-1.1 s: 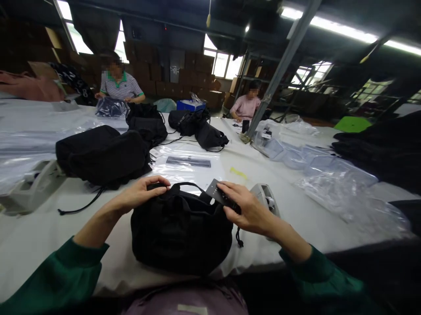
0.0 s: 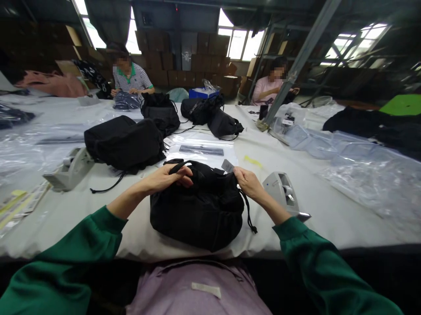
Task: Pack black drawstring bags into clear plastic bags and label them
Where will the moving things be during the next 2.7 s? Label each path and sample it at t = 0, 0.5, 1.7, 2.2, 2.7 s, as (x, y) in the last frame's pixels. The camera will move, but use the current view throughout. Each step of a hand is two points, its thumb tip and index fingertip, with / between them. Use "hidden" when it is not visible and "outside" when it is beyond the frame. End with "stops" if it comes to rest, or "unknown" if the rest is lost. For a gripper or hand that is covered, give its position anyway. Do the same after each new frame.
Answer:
black drawstring bag: (196, 208) (198, 209) (157, 229) (165, 223) (187, 211)
left hand: (188, 171)/(190, 177) (161, 219)/(173, 212) unknown
right hand: (234, 169)/(236, 179) (259, 152)/(247, 155) (138, 290)/(133, 288) (147, 300)/(140, 281) (203, 226)/(204, 201)

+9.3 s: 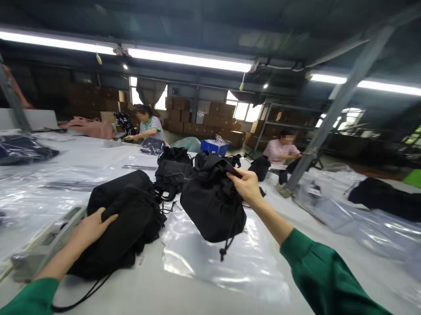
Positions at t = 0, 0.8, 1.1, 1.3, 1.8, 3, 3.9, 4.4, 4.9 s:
black drawstring bag: (212, 199) hidden hidden hidden hidden (311, 300) outside outside outside
left hand: (119, 213)/(113, 212) outside/(243, 280) (236, 312)/(238, 278) outside/(229, 306) outside (244, 295)/(239, 266) outside (225, 281)/(214, 289) (216, 291)/(208, 299)
right hand: (228, 172)/(225, 168) outside outside outside outside (254, 297)/(241, 291) unknown

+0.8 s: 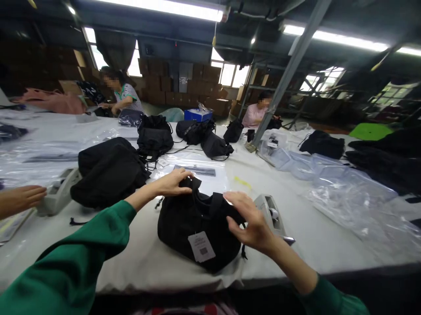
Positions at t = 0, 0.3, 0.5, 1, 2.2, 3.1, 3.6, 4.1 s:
black drawstring bag: (197, 229) (202, 227) (205, 219) (194, 176) (197, 149) (199, 167) (198, 208) (195, 208)
left hand: (189, 190)/(194, 178) (189, 191)/(193, 179) (187, 192)/(185, 189) (157, 220)/(163, 212) (192, 181)/(194, 174) (182, 193)/(176, 199) (192, 192)/(186, 197) (189, 200)/(184, 205)
right hand: (230, 216)/(222, 197) (202, 224)/(197, 227) (208, 203)/(202, 204) (220, 186)/(214, 183) (203, 188)/(196, 187) unknown

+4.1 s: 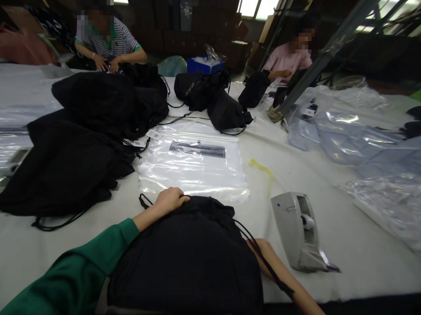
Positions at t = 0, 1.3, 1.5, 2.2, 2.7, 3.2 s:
black drawstring bag: (186, 261) (182, 246) (180, 239) (191, 203) stops
left hand: (188, 196)/(182, 201) (190, 213)/(192, 212) (181, 193)/(184, 195) (183, 164)/(183, 163) (183, 158)/(182, 158) (151, 162)/(149, 160)
right hand: (246, 229)/(246, 240) (202, 209)/(203, 212) (208, 201)/(208, 208) (213, 163)/(214, 172) (219, 164)/(217, 156) (241, 182)/(244, 183)

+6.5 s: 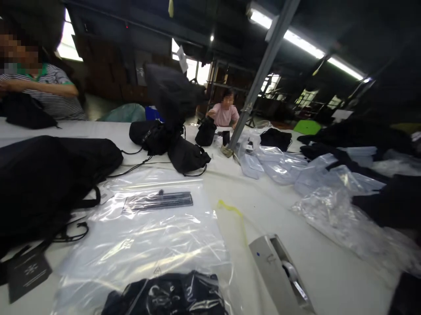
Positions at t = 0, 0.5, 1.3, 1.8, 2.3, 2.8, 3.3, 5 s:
black drawstring bag: hidden hidden outside outside outside outside (159, 307) (158, 298)
clear plastic bag: hidden hidden outside outside outside (158, 307) outside (157, 314)

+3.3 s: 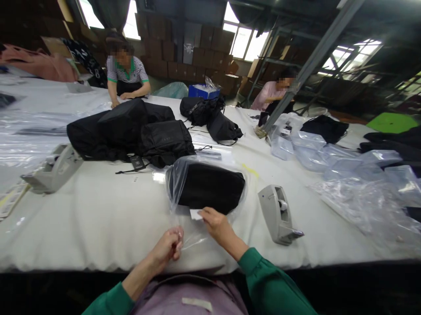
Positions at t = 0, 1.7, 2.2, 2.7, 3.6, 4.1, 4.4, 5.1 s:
black drawstring bag: (206, 186) (202, 190) (200, 190) (201, 194) stops
clear plastic bag: (204, 194) (203, 191) (201, 197) (197, 220) (198, 222) (198, 226) (198, 229) (200, 232)
right hand: (205, 217)/(199, 213) (221, 188)/(214, 181) (220, 198)/(222, 182) (253, 280)/(254, 266) (266, 270)/(264, 267) (270, 273)/(273, 280) (266, 277)/(274, 289) (287, 288)/(287, 278)

